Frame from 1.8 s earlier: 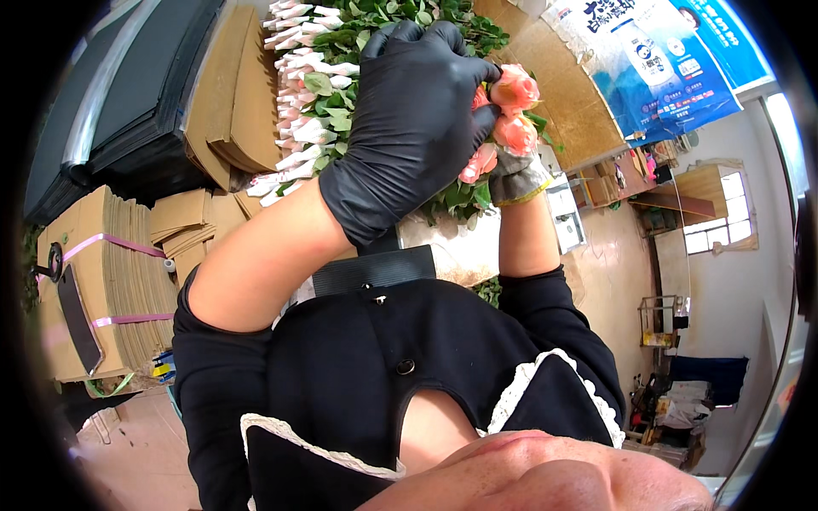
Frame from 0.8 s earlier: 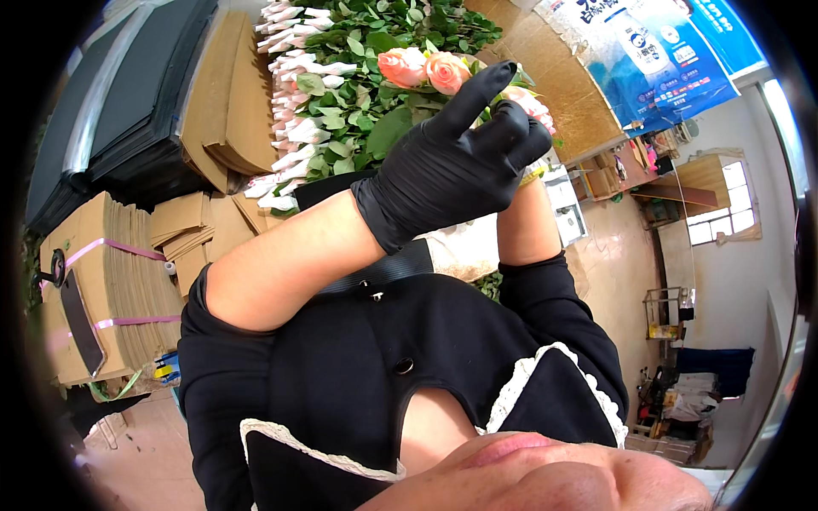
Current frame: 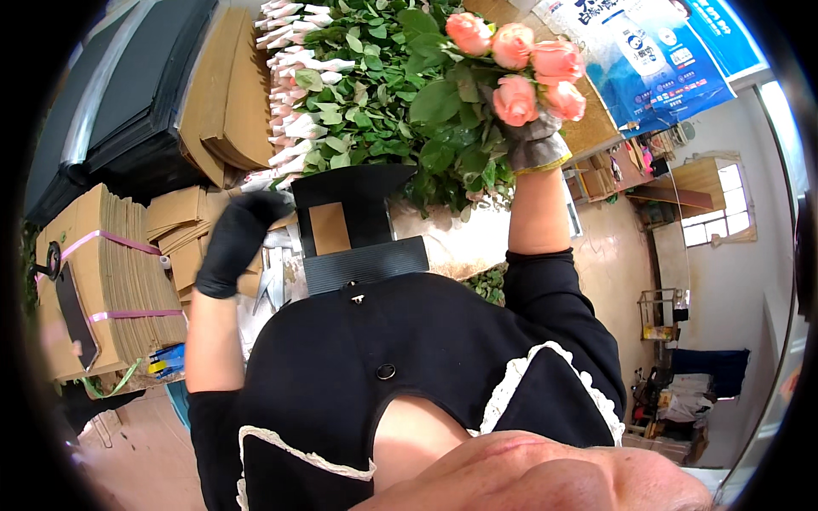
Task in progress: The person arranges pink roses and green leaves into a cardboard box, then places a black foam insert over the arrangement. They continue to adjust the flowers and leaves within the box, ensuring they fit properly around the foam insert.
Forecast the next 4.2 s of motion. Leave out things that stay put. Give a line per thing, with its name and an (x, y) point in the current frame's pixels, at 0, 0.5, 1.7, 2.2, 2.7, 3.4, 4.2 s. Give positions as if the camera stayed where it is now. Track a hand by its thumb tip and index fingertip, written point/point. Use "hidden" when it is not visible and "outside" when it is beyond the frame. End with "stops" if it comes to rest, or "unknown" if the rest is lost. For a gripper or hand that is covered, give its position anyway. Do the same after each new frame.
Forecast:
bunch of pink roses: (505, 87) (555, 130) (353, 241) (346, 244) (366, 242) (355, 242) (343, 245)
left hand: (250, 217)/(262, 207) (321, 251)/(333, 239) (329, 263)/(334, 254) (331, 258)/(333, 238) (329, 256)/(332, 242) (326, 254)/(324, 240) (325, 249)/(321, 230)
right hand: (564, 100)/(563, 77) (494, 133)/(482, 119) (362, 240)/(351, 229) (360, 236)/(335, 221) (371, 226)/(353, 204) (354, 218)/(340, 207) (346, 219)/(332, 211)

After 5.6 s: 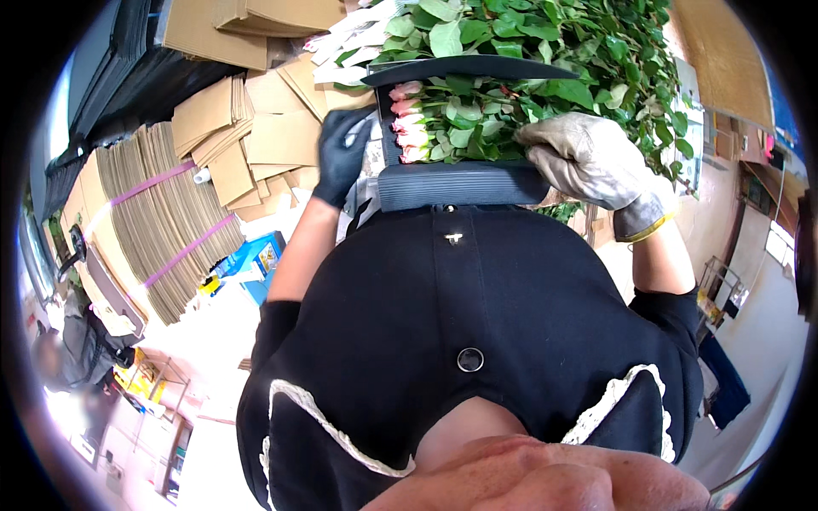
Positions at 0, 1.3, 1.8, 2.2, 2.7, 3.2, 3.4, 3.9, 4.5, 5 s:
bunch of pink roses: (473, 124) (432, 109) (433, 115) (459, 125) (459, 147) (459, 147) (459, 147) hidden hidden hidden
black corrugated sheet: hidden hidden hidden hidden hidden (122, 110) (426, 52) outside (468, 20) (460, 43)
left hand: (374, 128)/(375, 114) (416, 145)/(420, 117) (417, 147)/(418, 116) (368, 142)/(369, 124) (434, 127)/(439, 90) (409, 107)/(417, 90) (380, 94)/(407, 99) (427, 138)/(425, 94) (432, 142)/(436, 89) (419, 129)/(420, 90)
right hand: (542, 142)/(533, 126) (435, 144)/(446, 134) (433, 160)/(444, 154) (486, 139)/(491, 134) (399, 64)/(381, 37) (205, 36)/(153, 41) (505, 119)/(471, 94) (409, 143)/(379, 137) (490, 149)/(469, 111) (450, 132)/(447, 129)

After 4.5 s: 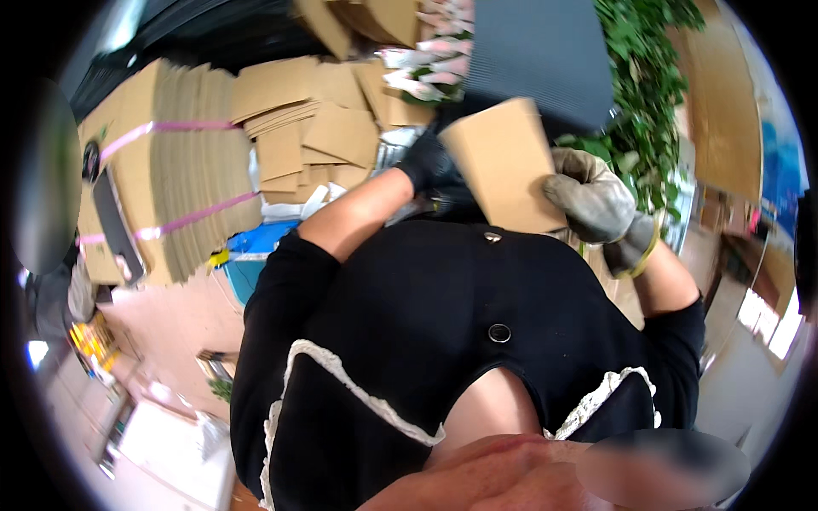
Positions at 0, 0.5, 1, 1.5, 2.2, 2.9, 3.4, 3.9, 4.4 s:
black corrugated sheet: (534, 77) (531, 95) (513, 92) (549, 100) stops
small brown cardboard piece: (506, 166) (507, 151) (503, 148) (505, 155) stops
left hand: (465, 173)/(482, 126) (461, 158)/(471, 124) (429, 170)/(426, 179) (460, 180)/(487, 136) (439, 178)/(478, 132) (531, 122)/(559, 102) (513, 120)/(530, 87) (449, 164)/(456, 157) (450, 151)/(458, 151)
right hand: (541, 186)/(527, 152) (492, 166)/(487, 164) (488, 170)/(500, 177) (490, 172)/(499, 174) (479, 171)/(478, 173) (638, 65)/(632, 56) (690, 68)/(689, 42) (613, 77)/(614, 66) (706, 162)/(707, 151)

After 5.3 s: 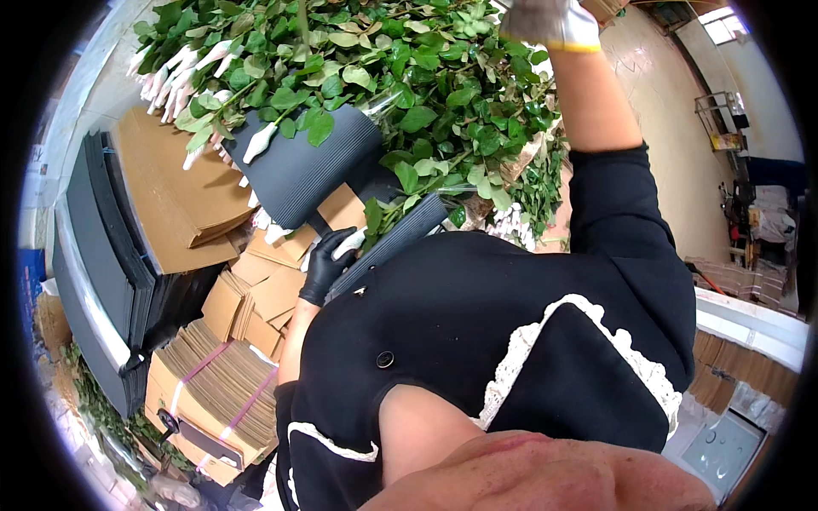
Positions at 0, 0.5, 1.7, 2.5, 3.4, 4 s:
rose with white net sleeve: hidden (379, 175) (398, 195) stops
rose with white net sleeve: hidden hidden hidden (277, 57) outside (236, 1)
right hand: outside (433, 159)/(414, 146) (433, 131)/(423, 123) (342, 33)/(332, 27) outside (254, 18)/(251, 2)

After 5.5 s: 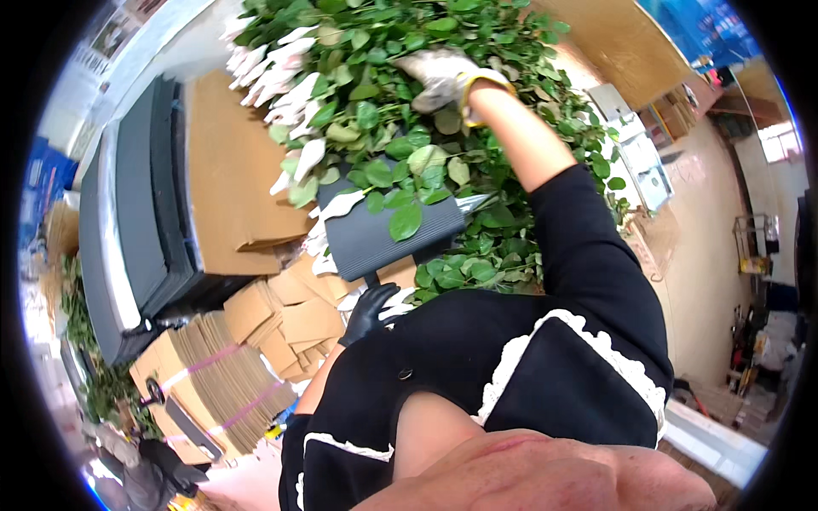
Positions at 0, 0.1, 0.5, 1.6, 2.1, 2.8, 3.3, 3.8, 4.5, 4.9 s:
rose with white net sleeve: hidden hidden (330, 43) (474, 233) (419, 262) (409, 274) stops
left hand: (401, 317)/(397, 288) (400, 317)/(397, 288) (396, 310)/(398, 285) (398, 295)/(399, 273) (409, 305)/(409, 278) (405, 294)/(398, 264) (406, 293)/(397, 268) (367, 273)/(368, 269) (357, 311)/(360, 309) (402, 315)/(401, 286)
right hand: (427, 78)/(412, 57) (426, 94)/(405, 62) (401, 40)/(405, 33) (530, 224)/(517, 197) (418, 267)/(422, 259) (400, 257)/(401, 249) (443, 288)/(417, 264) (439, 286)/(414, 264) (442, 282)/(418, 260) (432, 284)/(406, 265)

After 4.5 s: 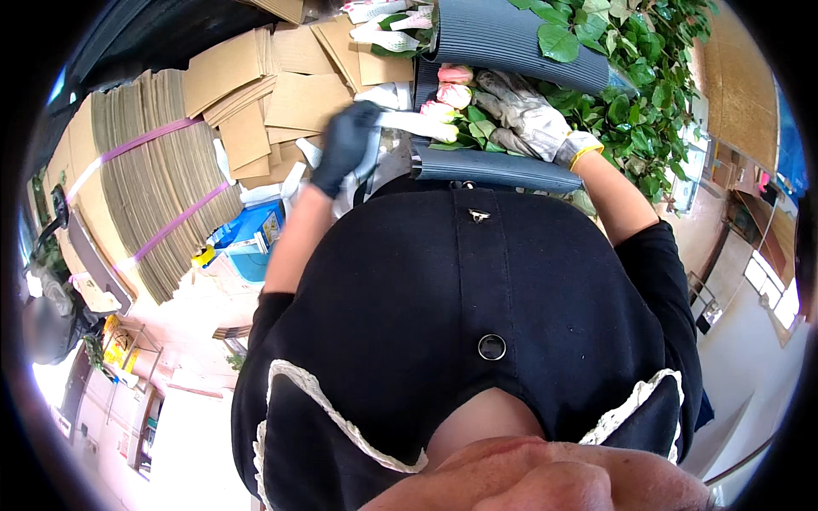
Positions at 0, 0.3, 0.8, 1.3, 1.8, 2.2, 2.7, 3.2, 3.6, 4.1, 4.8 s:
rose with white net sleeve: (476, 100) (476, 100) (475, 103) (501, 108) (501, 108) (501, 108) hidden hidden hidden hidden hidden
rose with white net sleeve: (560, 19) (560, 19) (560, 19) (560, 19) (674, 88) (724, 140) (506, 104) (536, 113) (496, 76) (486, 77) (477, 75)
left hand: (373, 115)/(374, 114) (434, 142)/(455, 109) (442, 142)/(461, 115) (445, 129)/(467, 104) (449, 105)/(458, 95) (452, 102)/(464, 68) (452, 101)/(464, 75) (455, 102)/(461, 80) (450, 111)/(457, 83) (448, 106)/(458, 80) (443, 131)/(462, 96)
right hand: (495, 130)/(480, 92) (499, 127)/(482, 89) (476, 102)/(483, 97) (475, 84)/(480, 76) (521, 7)/outside (695, 39)/(687, 17) (499, 106)/(492, 92) (554, 118)/(540, 101) (498, 87)/(478, 68) (495, 99)/(477, 70) (473, 90)/(485, 87)

